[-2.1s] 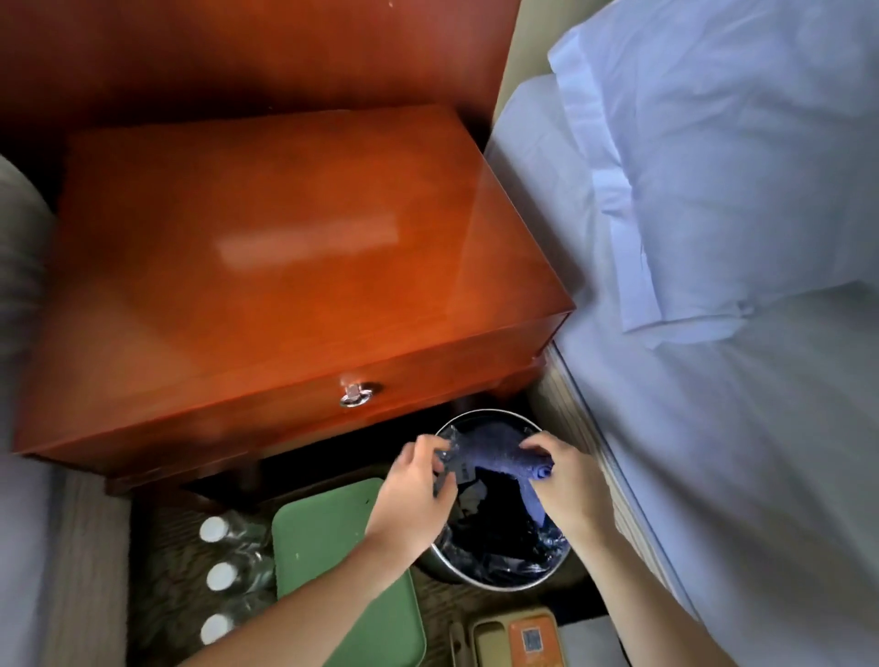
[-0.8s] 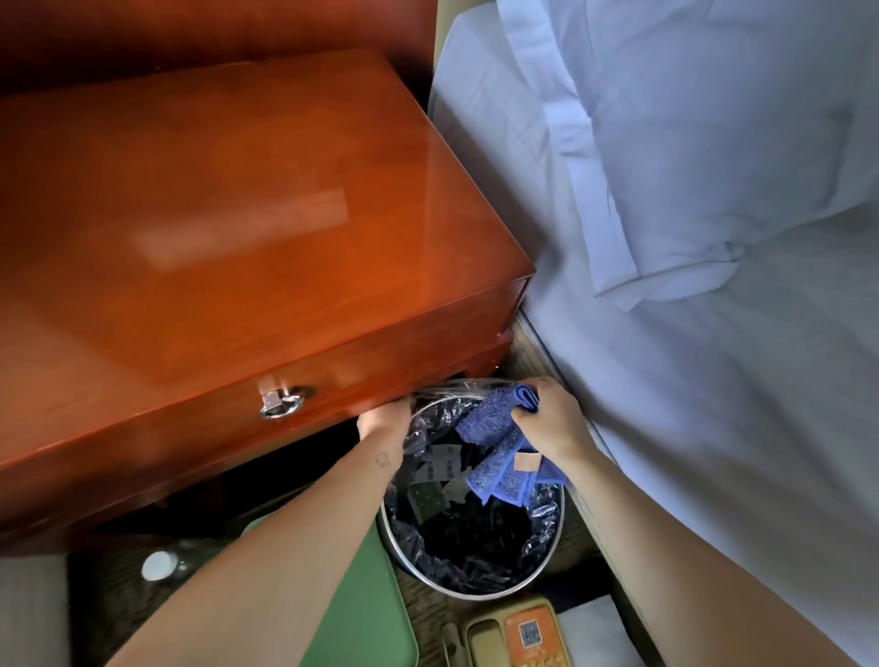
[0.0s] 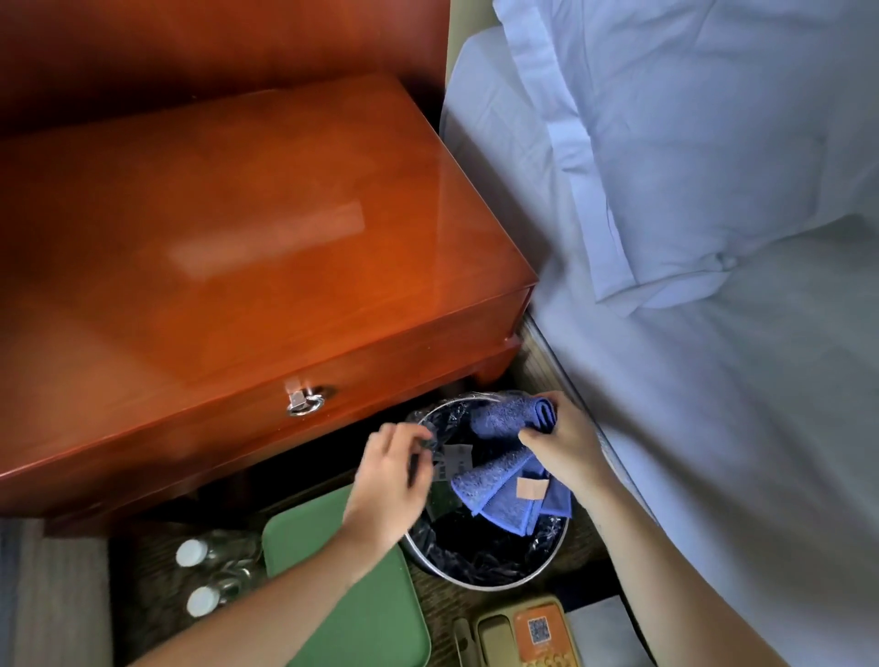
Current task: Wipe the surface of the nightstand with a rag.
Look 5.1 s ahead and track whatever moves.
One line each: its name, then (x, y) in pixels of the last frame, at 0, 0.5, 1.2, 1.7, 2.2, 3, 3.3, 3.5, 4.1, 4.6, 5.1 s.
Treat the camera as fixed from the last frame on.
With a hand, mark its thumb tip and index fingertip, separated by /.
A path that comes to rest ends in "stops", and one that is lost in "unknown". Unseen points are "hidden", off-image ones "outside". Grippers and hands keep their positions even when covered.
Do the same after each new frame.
blue rag: (511, 470) (510, 495) (598, 433) (104, 43) outside (161, 296) (123, 288) (108, 250) (96, 144) (98, 148) (94, 264)
left hand: (426, 451)/(433, 433) (484, 480)/(495, 452) (439, 399)/(451, 372) outside unknown
right hand: (524, 434)/(526, 413) (527, 473)/(516, 449) (550, 281)/(481, 297) outside outside (247, 196)/(230, 181) (140, 309)/(170, 254) (114, 276)/(137, 221) (99, 148)/(95, 104) (103, 151)/(101, 109) (103, 284)/(97, 218)

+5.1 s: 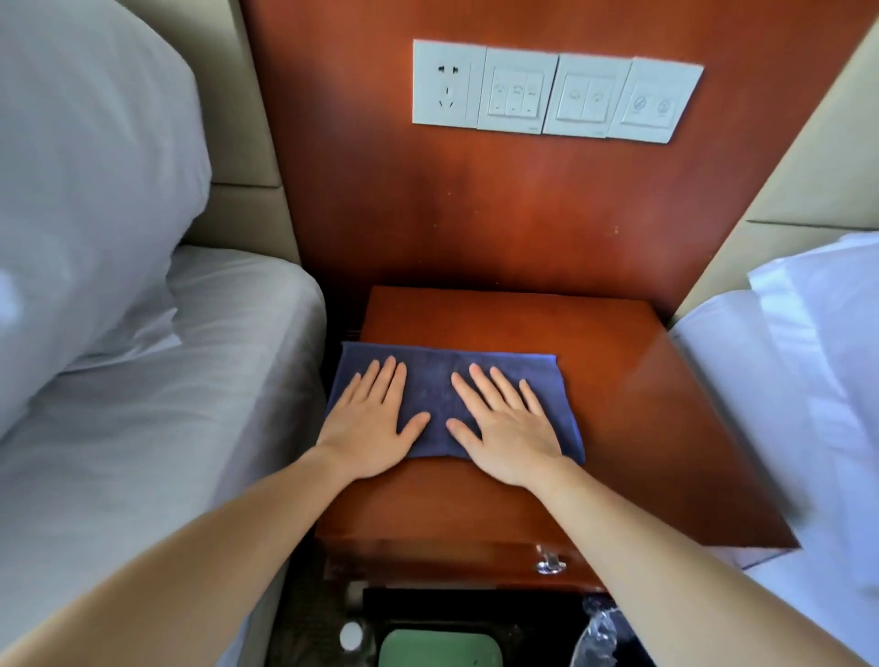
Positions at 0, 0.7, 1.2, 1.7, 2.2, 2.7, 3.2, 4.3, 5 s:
blue rag: (450, 402) (449, 512) (452, 519) (456, 538) (513, 489) (443, 492) (386, 501) (687, 411) (526, 301)
left hand: (427, 410)/(400, 360) (387, 460)/(390, 420) (431, 453)/(409, 457) (446, 476)/(435, 484) (420, 418)/(426, 377) (379, 432)/(362, 397) (302, 424)/(351, 437) (454, 424)/(424, 373) (445, 410)/(425, 362)
right hand: (451, 417)/(456, 369) (504, 491)/(513, 473) (450, 579)/(447, 569) (485, 531)/(494, 515) (603, 429)/(606, 418) (461, 485)/(495, 423) (306, 492)/(349, 420) (642, 380)/(678, 363) (490, 280)/(508, 297)

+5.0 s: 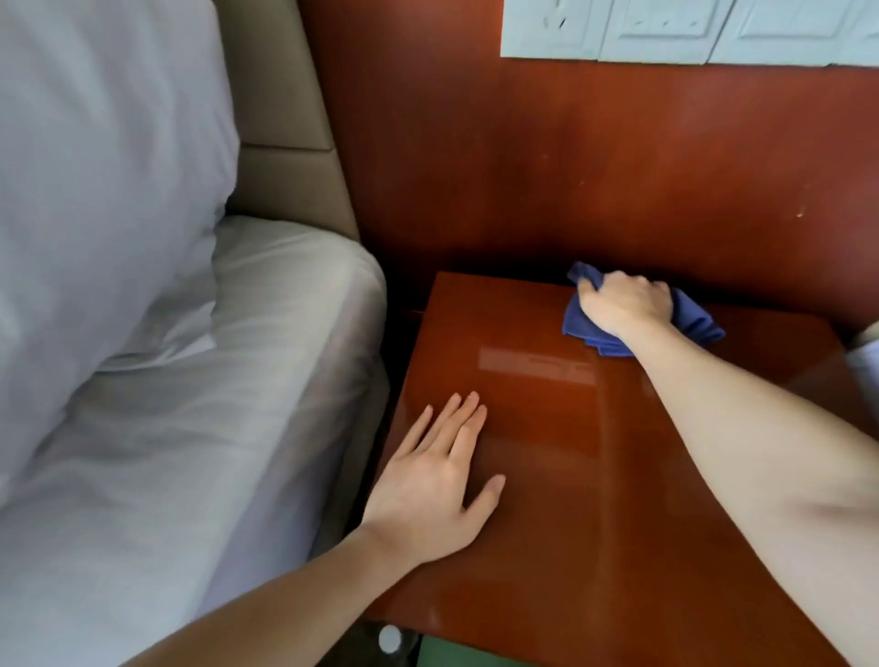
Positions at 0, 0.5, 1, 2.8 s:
blue rag: (635, 314) (485, 294) (566, 303) (440, 317)
left hand: (505, 469)/(486, 395) (500, 468)/(481, 395) (493, 468)/(481, 397) (488, 471)/(478, 412)
right hand: (586, 275)/(608, 296) (427, 273)/(452, 275) (509, 273)/(524, 273) (394, 326)/(421, 310)

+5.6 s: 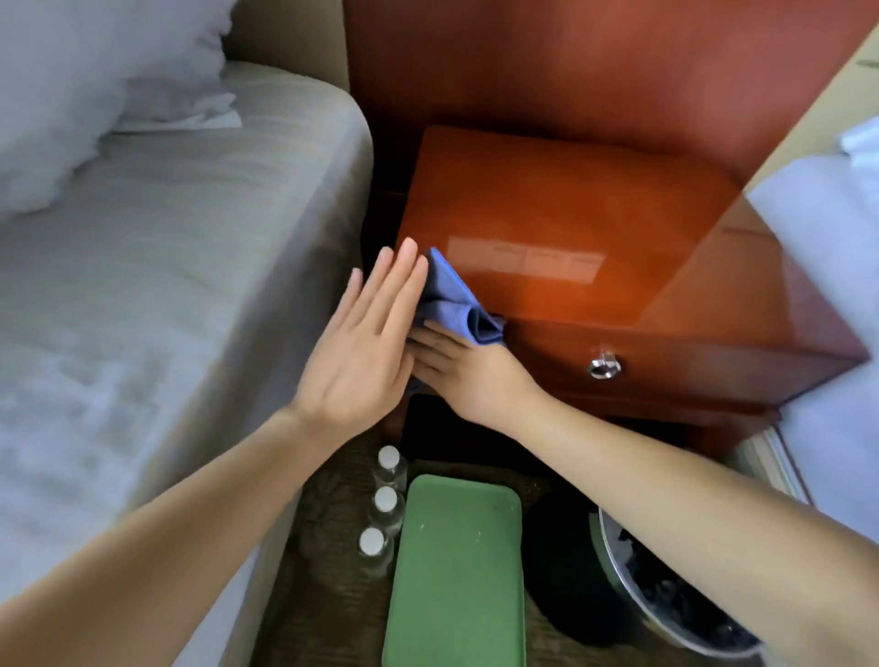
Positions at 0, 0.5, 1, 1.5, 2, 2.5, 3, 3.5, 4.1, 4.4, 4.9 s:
blue rag: hidden hidden (712, 418) (657, 407) (774, 418) (553, 416) (426, 393) (748, 436) (825, 299) (723, 190) (460, 160)
left hand: (397, 342)/(413, 261) (509, 416)/(553, 362) (599, 427)/(660, 396) (559, 423)/(593, 390) (459, 323)/(474, 284) (439, 285)/(456, 253) (466, 285)/(476, 250) (527, 248)/(537, 216) (570, 233)/(543, 195) (558, 249)/(532, 218) (530, 238)/(523, 211)

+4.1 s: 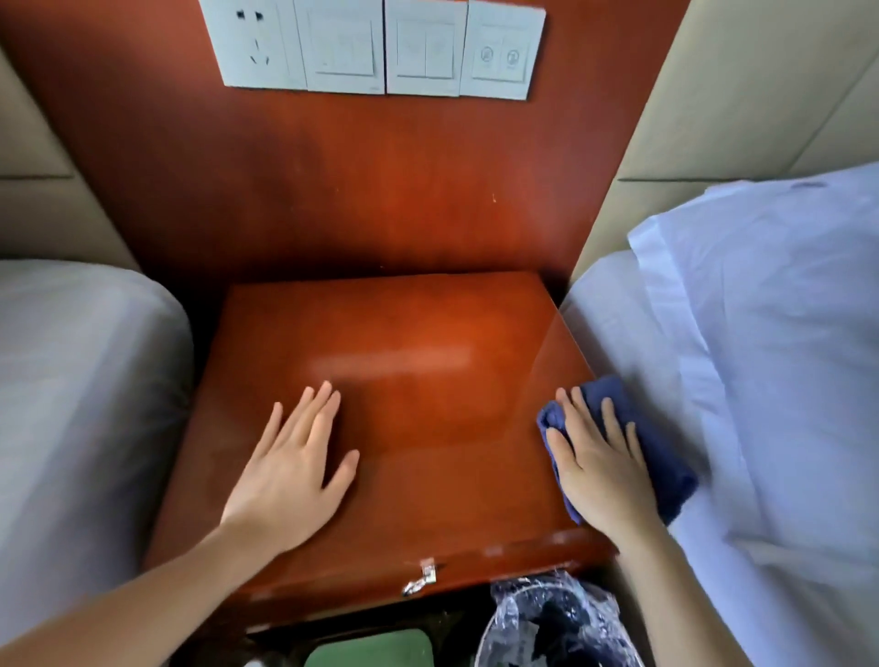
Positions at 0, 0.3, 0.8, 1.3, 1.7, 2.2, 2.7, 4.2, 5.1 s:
blue rag: (618, 448) (540, 312) (262, 339) (526, 301) (421, 327) (281, 398) (569, 379) (582, 393) (268, 328)
left hand: (353, 449)/(337, 384) (357, 449)/(337, 399) (325, 444)/(320, 403) (326, 438)/(323, 411) (237, 456)/(223, 415) (172, 503)/(137, 476) (184, 499)/(186, 471) (277, 471)/(249, 399) (266, 462)/(220, 388)
right hand: (555, 427)/(566, 383) (487, 294)/(500, 272) (206, 363)/(183, 329) (479, 295)/(481, 273) (351, 327)/(368, 295) (217, 427)/(200, 387) (514, 369)/(532, 341) (540, 382)/(557, 349) (200, 348)/(202, 310)

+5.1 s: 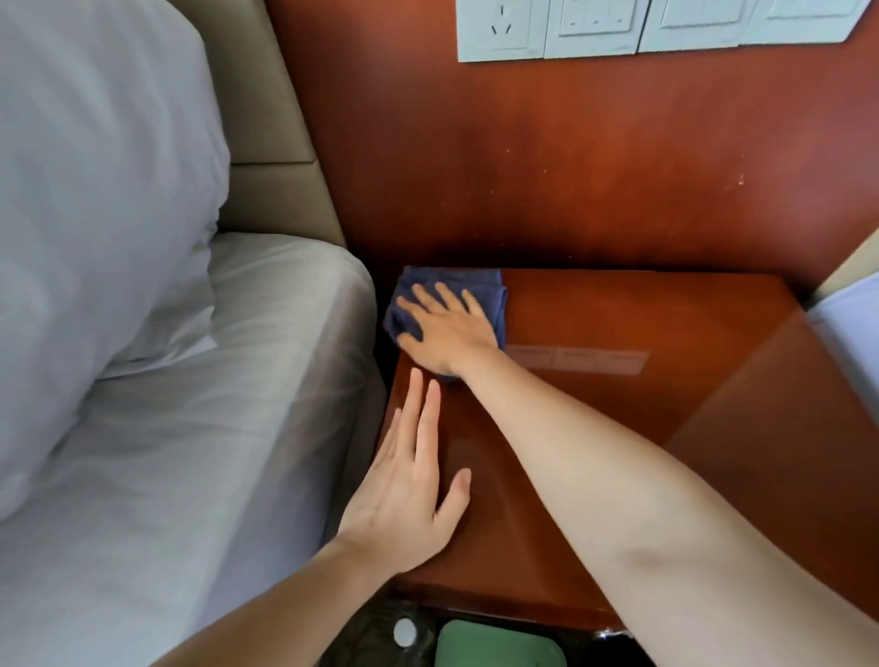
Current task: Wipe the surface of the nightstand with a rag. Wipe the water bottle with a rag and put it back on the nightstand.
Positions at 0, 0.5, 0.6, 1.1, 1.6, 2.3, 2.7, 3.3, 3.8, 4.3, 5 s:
blue rag: (448, 314) (421, 474) (452, 531) (566, 559) (514, 524) (479, 507) (496, 506) stops
clear water bottle with white cap: hidden outside outside outside outside outside outside outside outside outside (421, 445)
left hand: (469, 464)/(432, 380) (444, 583)/(454, 485) (439, 607)/(440, 485) (487, 594)/(487, 538) (523, 459)/(510, 449) (384, 500)/(368, 440) outside outside outside outside (414, 558)/(471, 426)
right hand: (399, 330)/(400, 292) (404, 486)/(416, 427) (370, 619)/(344, 555) (590, 585)/(566, 598) (612, 563)/(636, 479) (578, 528)/(578, 490) outside outside outside outside (459, 163)/(458, 169)

